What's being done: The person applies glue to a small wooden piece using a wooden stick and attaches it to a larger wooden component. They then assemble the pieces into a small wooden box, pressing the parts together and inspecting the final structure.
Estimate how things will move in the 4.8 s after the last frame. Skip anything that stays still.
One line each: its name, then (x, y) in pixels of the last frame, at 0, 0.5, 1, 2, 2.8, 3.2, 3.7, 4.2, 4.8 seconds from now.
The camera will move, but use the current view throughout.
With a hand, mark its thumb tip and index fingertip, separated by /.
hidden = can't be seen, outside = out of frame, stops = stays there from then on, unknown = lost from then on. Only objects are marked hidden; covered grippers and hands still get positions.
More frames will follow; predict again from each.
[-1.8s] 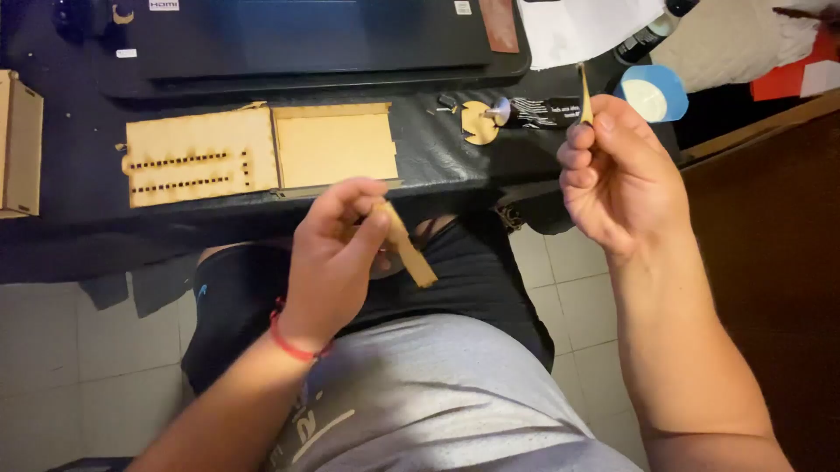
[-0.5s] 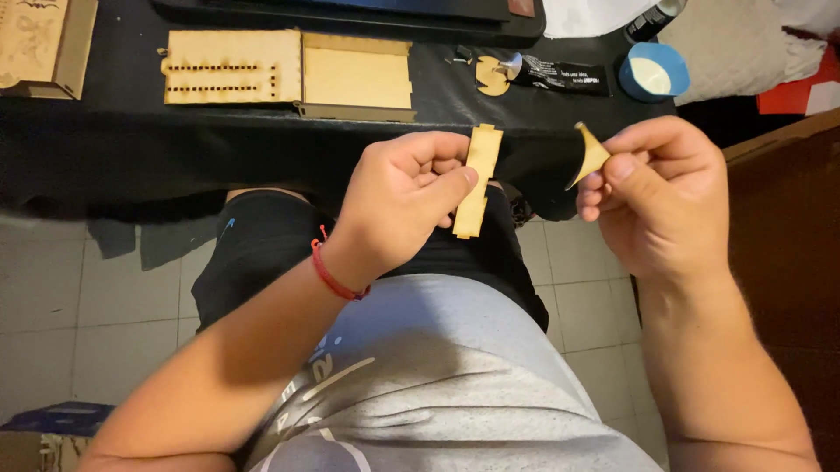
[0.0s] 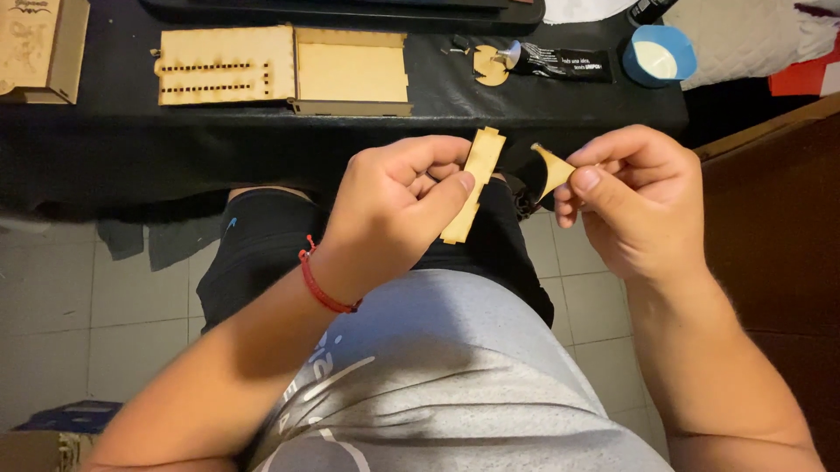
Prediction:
notched rectangular wooden strip: (474, 185) (467, 181) (458, 195) (458, 195) (462, 200) (464, 203) (467, 207) (470, 206) (473, 210)
curved triangular wooden glue applicator: (555, 170) (564, 177) (536, 181) (514, 198) (517, 193) (528, 178) (530, 183) (510, 217) (526, 199)
left hand: (465, 178)/(486, 181) (454, 179)/(468, 177) (450, 188)/(471, 190) (447, 187)/(452, 207) (454, 195)/(474, 199) (455, 197)/(478, 196) (457, 201)/(472, 215) (461, 202)/(477, 209) (464, 204)/(481, 210)
right hand: (574, 174)/(579, 163) (583, 179)/(584, 168) (556, 183)/(558, 175) (532, 194)/(536, 193) (533, 190)/(539, 186) (546, 173)/(549, 173) (548, 178)/(552, 176) (524, 211)/(529, 211) (548, 195)/(550, 192)

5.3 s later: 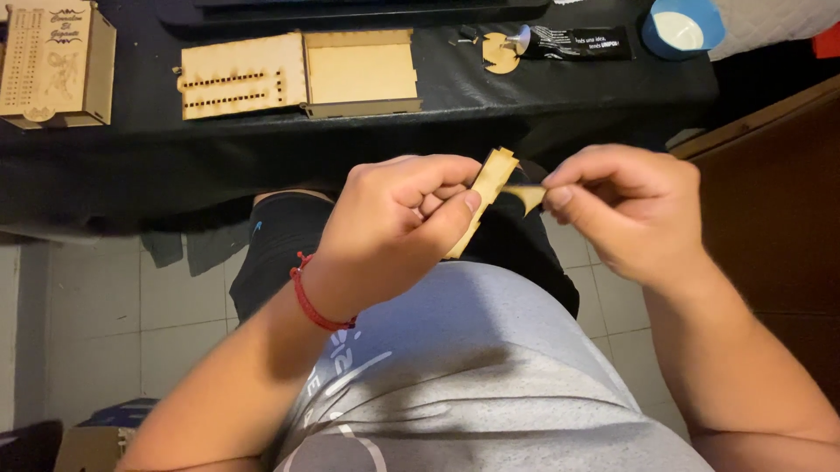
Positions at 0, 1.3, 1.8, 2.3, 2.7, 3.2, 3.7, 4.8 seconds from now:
notched rectangular wooden strip: (482, 202) (484, 214) (485, 208) (489, 209) (492, 212) (493, 216) (493, 217) (476, 181)
curved triangular wooden glue applicator: (530, 195) (524, 204) (521, 220) (520, 221) (524, 222) (514, 241) (540, 238) (539, 245)
left hand: (470, 196)/(488, 203) (480, 198)/(507, 197) (479, 199)/(491, 194) (483, 199)/(505, 201) (488, 200)/(513, 206) (485, 206)/(513, 206) (485, 208)/(509, 204) (466, 179)/(476, 172)
right hand: (551, 188)/(554, 188) (546, 206)/(550, 196) (543, 219)/(544, 211) (540, 216)/(537, 208) (542, 214)/(542, 211) (537, 233)/(537, 230) (561, 228)/(553, 225) (562, 237)/(560, 236)

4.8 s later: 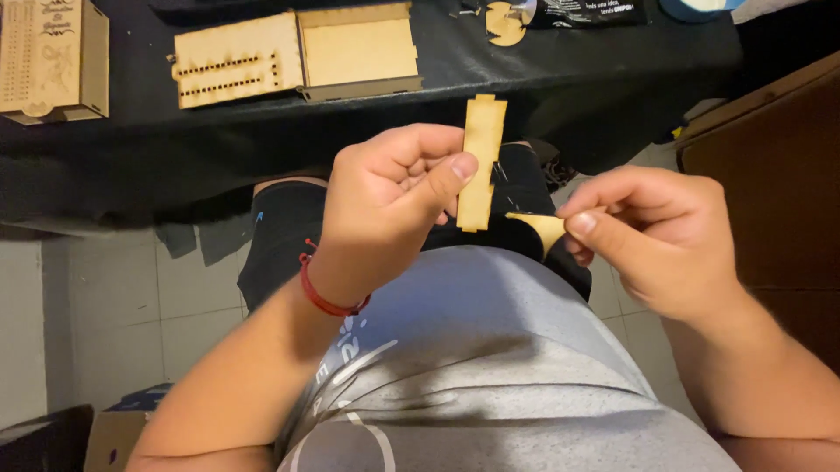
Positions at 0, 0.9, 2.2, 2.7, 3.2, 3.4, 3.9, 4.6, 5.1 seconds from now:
notched rectangular wooden strip: (479, 163) (394, 138) (429, 127) (447, 129) (448, 132) (449, 131) (451, 130) (459, 135) (470, 150)
curved triangular wooden glue applicator: (547, 228) (525, 18) (569, 77) (501, 167) (505, 167) (503, 195) (505, 206) (504, 207) (506, 214)
left hand: (468, 161)/(479, 153) (382, 140)/(391, 129) (415, 122)/(428, 121) (437, 125)/(441, 136) (438, 129)/(443, 140) (440, 130)/(438, 142) (440, 127)/(447, 136) (448, 130)/(456, 132) (457, 142)/(480, 139)
right hand: (571, 219)/(570, 218) (536, 29)/(522, 33) (599, 71)/(604, 64) (527, 162)/(526, 162) (531, 159)/(529, 162) (526, 187)/(523, 189) (528, 196)/(523, 201) (535, 205)/(529, 204) (533, 208)/(531, 204)

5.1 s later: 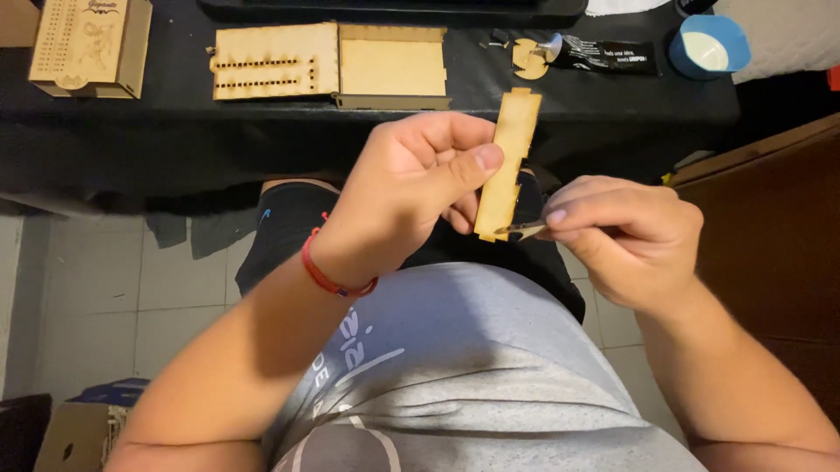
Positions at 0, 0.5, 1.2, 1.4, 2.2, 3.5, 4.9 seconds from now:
notched rectangular wooden strip: (507, 165) (509, 159) (514, 162) (520, 168) (513, 161) (522, 177) (538, 187)
curved triangular wooden glue applicator: (529, 229) (547, 219) (543, 236) (550, 238) (551, 259) (556, 246) (557, 216)
left hand: (498, 156)/(515, 156) (505, 151)/(507, 159) (508, 158)/(514, 161) (515, 164)/(515, 173) (508, 153)/(510, 156) (516, 172)/(522, 173) (526, 187)/(537, 187)
right hand: (556, 226)/(554, 223) (582, 225)/(567, 230) (572, 237)/(569, 239) (571, 228)/(569, 225) (577, 256)/(575, 251) (583, 242)/(578, 233) (573, 213)/(581, 222)

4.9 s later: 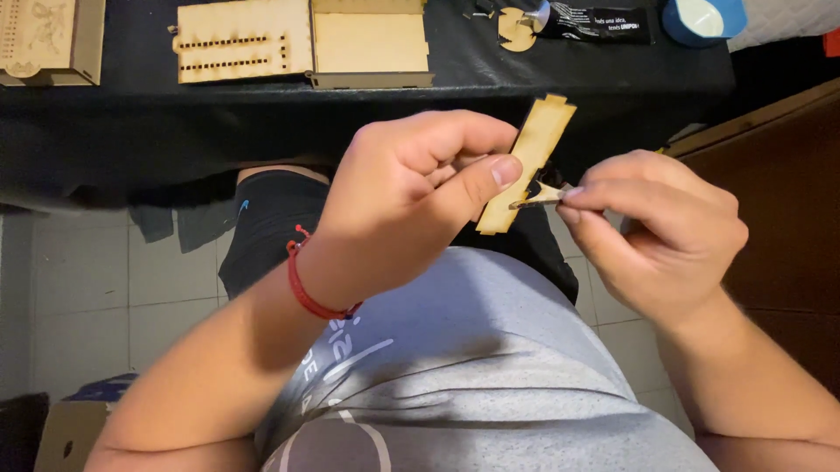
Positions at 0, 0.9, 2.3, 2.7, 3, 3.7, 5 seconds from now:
notched rectangular wooden strip: (524, 165) (513, 164) (508, 171) (511, 170) (510, 162) (510, 162) (471, 126)
curved triangular wooden glue applicator: (546, 195) (544, 204) (563, 196) (566, 214) (560, 208) (542, 214) hidden
left hand: (510, 166)/(523, 166) (507, 155)/(511, 164) (502, 158)/(513, 157) (502, 157)/(514, 161) (501, 154)/(504, 171) (497, 161)/(501, 171) (464, 118)/(468, 115)
right hand: (563, 192)/(571, 201) (556, 212)/(562, 213) (571, 201)/(566, 214) (579, 224)/(579, 230) (575, 223)/(580, 221) (562, 206)/(563, 200) (778, 80)/(749, 87)

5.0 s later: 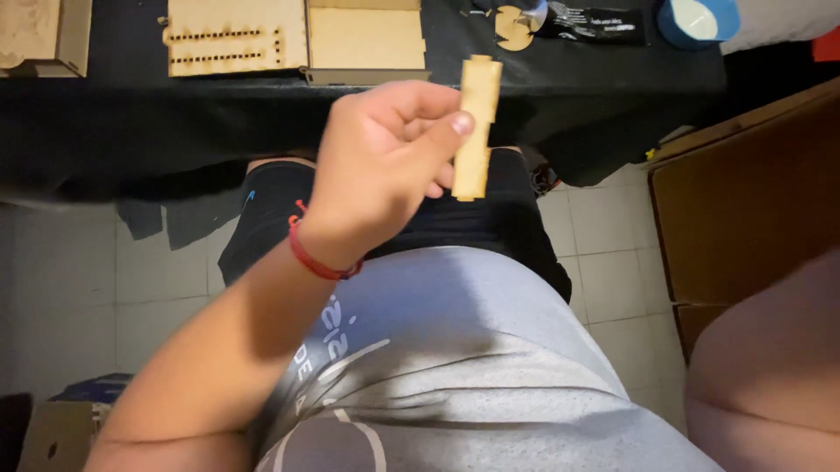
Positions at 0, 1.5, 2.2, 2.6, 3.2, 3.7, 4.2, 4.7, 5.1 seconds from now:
notched rectangular wooden strip: (475, 128) (427, 126) (455, 109) (467, 118) (472, 119) (475, 118) (481, 127) (476, 124) (470, 104)
curved triangular wooden glue applicator: hidden outside (553, 136) (524, 159) (534, 165) (524, 179) (536, 151) (531, 213) (524, 199)
left hand: (468, 120)/(471, 117) (419, 117)/(423, 117) (448, 102)/(450, 95) (463, 110)/(467, 111) (466, 112)/(471, 116) (468, 108)/(474, 112) (473, 119)/(479, 122) (468, 117)/(472, 114) (460, 103)/(460, 96)
right hand: (775, 87)/(747, 94) outside (616, 133)/(590, 133) (570, 162)/(551, 171) (582, 167)/(552, 172) (570, 174)/(540, 185) (566, 145)/(560, 143) (559, 211)/(552, 196) (557, 202)/(551, 196)

